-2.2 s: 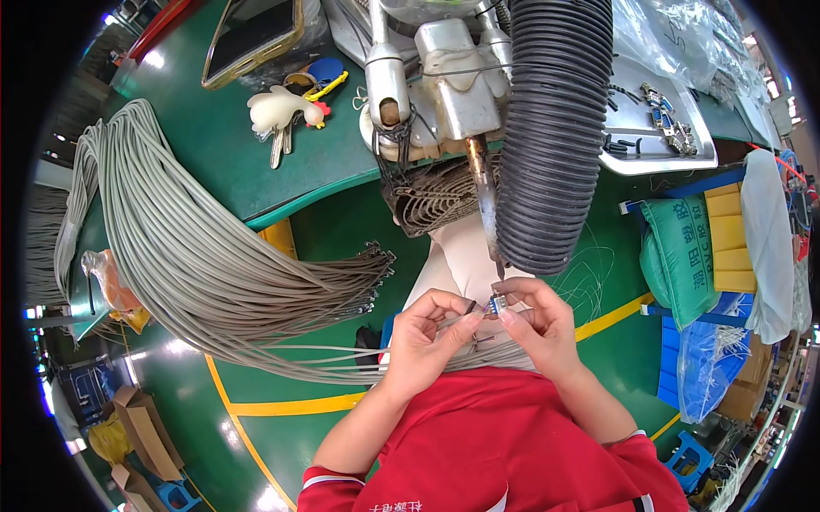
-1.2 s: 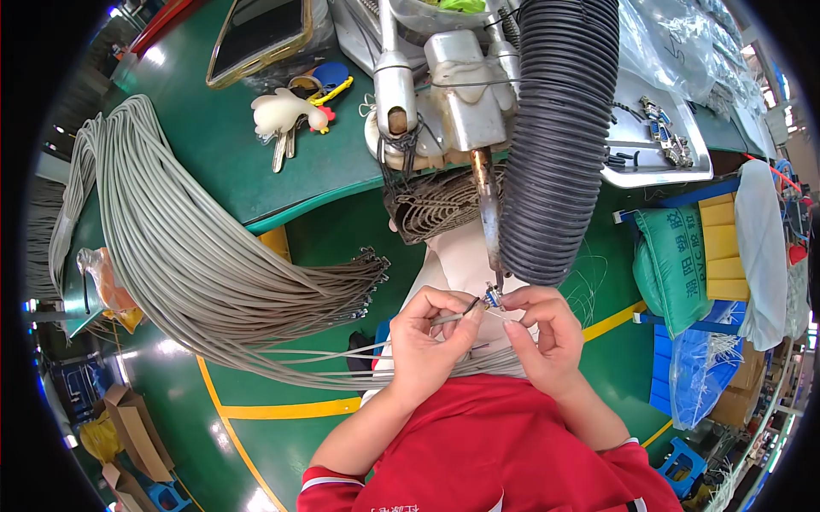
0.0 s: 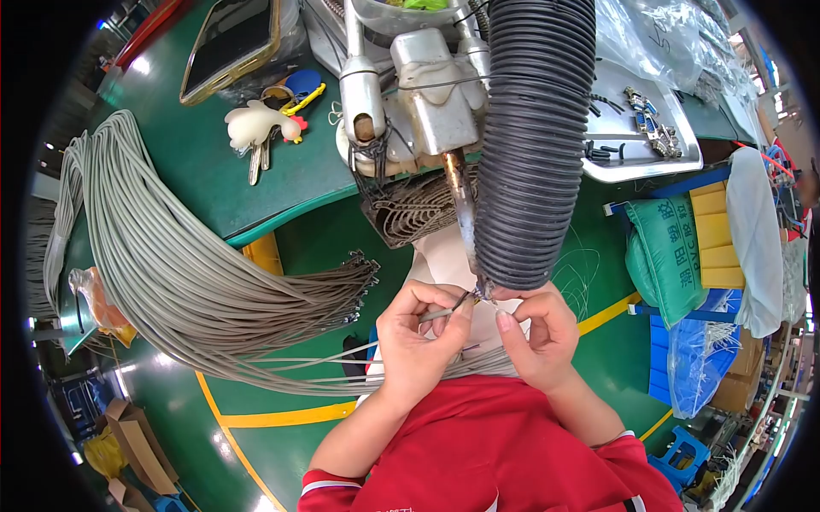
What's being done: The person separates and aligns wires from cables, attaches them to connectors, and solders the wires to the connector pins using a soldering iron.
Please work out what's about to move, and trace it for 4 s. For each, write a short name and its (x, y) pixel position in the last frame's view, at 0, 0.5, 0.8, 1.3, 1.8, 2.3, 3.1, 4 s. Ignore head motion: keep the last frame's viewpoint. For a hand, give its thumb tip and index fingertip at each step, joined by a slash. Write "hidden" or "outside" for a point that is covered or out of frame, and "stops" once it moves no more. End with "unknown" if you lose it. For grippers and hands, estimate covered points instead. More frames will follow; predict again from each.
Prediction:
grey cable with metal connector: (346, 353) (338, 361) (336, 362) (333, 362) (339, 370) (341, 363) (332, 357) (339, 363)
left hand: (469, 309)/(451, 304) (461, 331)/(445, 325) (456, 343)/(446, 331) (453, 343)/(447, 337) (465, 316)/(454, 314) (471, 308)/(460, 307) (435, 308)/(432, 295) (467, 344)/(462, 336)
right hand: (502, 316)/(516, 318) (510, 328)/(511, 315) (487, 341)/(480, 323) (488, 318)/(473, 313) (502, 317)/(508, 314) (503, 315)/(513, 311) (504, 311)/(508, 311) (483, 331)/(487, 329)

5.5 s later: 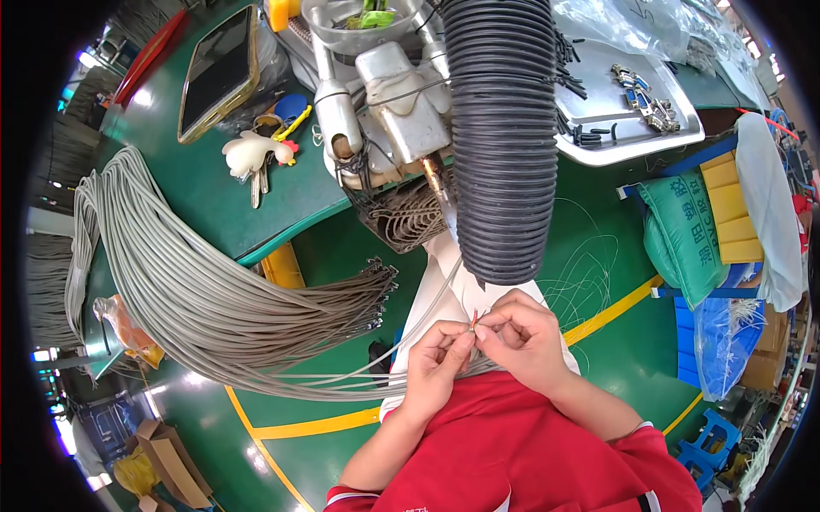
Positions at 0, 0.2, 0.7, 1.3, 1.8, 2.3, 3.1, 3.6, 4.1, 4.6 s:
grey cable with stripped wires: (365, 385) (366, 381) (371, 382) (345, 391) (340, 399) (362, 380) (364, 377) (338, 400) (345, 388) (353, 387)
left hand: (467, 337)/(470, 333) (460, 339)/(467, 332) (451, 338)/(466, 329) (456, 339)/(467, 332) (462, 341)/(474, 335) (461, 341)/(475, 336) (461, 345)/(472, 344) (464, 344)/(476, 346) stops
right hand: (482, 333)/(483, 327) (472, 336)/(476, 332) (480, 332)/(478, 331) (480, 329)/(478, 319) (483, 331)/(479, 320) (485, 334)/(483, 323) (483, 337)/(479, 332) (486, 334)/(486, 327) (488, 316)/(486, 313) (483, 329)/(484, 318)

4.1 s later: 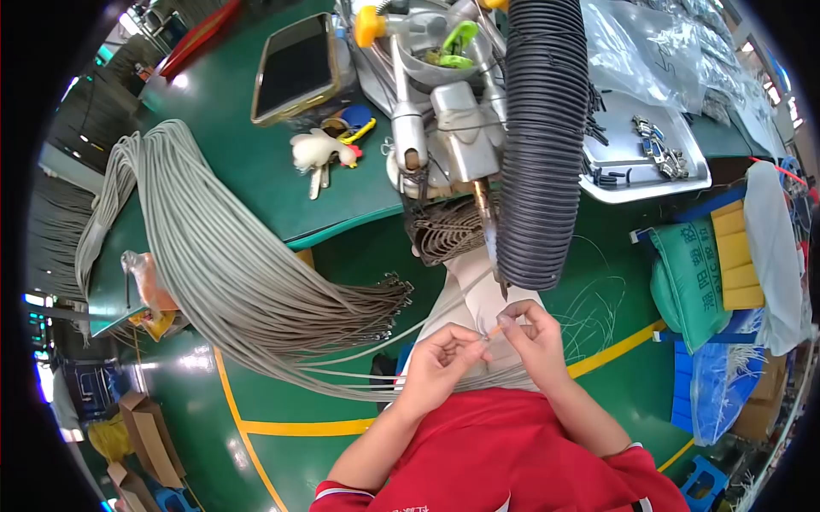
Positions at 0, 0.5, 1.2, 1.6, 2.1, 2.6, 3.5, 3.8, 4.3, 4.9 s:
grey cable with stripped wires: (365, 376) (373, 376) (377, 375) (379, 382) (368, 374) (390, 368) (378, 363) stops
metal D-sub connector: hidden hidden hidden hidden hidden hidden (587, 284) (515, 338) (503, 335) (504, 335)
right hand: (504, 326)/(502, 323) (498, 336)/(501, 327) (496, 335)/(499, 329) (504, 343)/(506, 337) (543, 304)/(543, 304) (529, 322)/(531, 321) (598, 290)/(591, 269) (520, 341)/(513, 329) (514, 339)/(502, 329) (513, 338)/(502, 328)

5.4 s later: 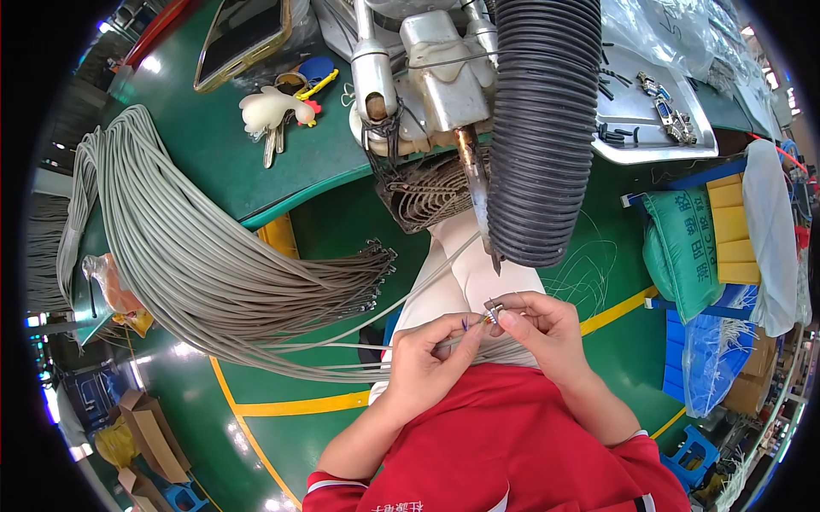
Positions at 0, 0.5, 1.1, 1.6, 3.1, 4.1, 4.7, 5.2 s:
metal D-sub connector: (493, 314) (491, 313) (492, 302) (500, 283) (502, 272) (498, 267) (504, 298) (498, 355)
thin solder wire: (583, 273) (583, 273) (588, 255) (594, 260) (595, 257) (596, 256) (589, 264) (575, 275)
left hand: (473, 331)/(477, 322) (472, 331)/(476, 320) (474, 322)/(477, 311) (484, 302)/(487, 291) (489, 290)/(490, 280) (480, 281)/(486, 270) (482, 319)/(487, 306) (480, 341)/(482, 336)
right hand: (505, 318)/(493, 304) (502, 320)/(491, 301) (574, 284)/(558, 275) (524, 306)/(536, 306) (515, 300)/(535, 298) (507, 290)/(524, 286) (522, 309)/(531, 300) (498, 325)/(497, 311)

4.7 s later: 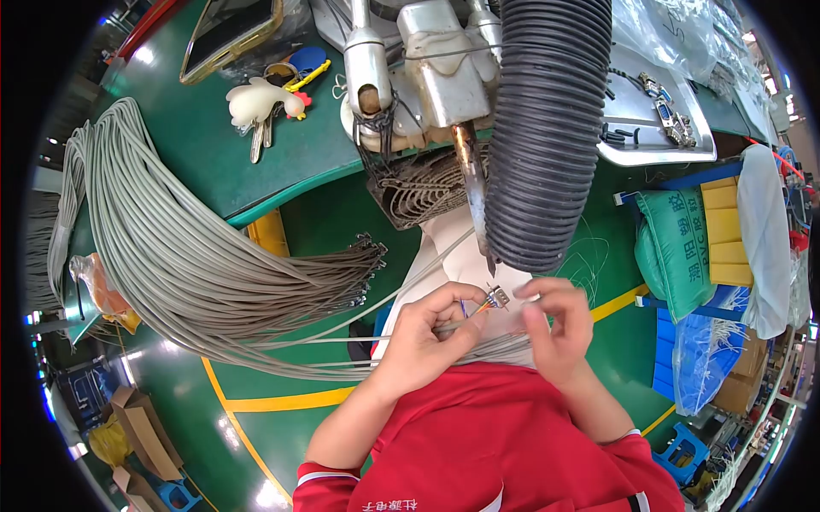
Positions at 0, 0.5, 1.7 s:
metal D-sub connector: (497, 298) (490, 356) (490, 356)
thin solder wire: (584, 265) (570, 276) (570, 276)
left hand: (475, 320)/(479, 306) (472, 342)/(475, 337) (474, 345)/(470, 342)
right hand: (515, 310)/(525, 302) (490, 326)/(490, 311) (479, 330)/(474, 322)

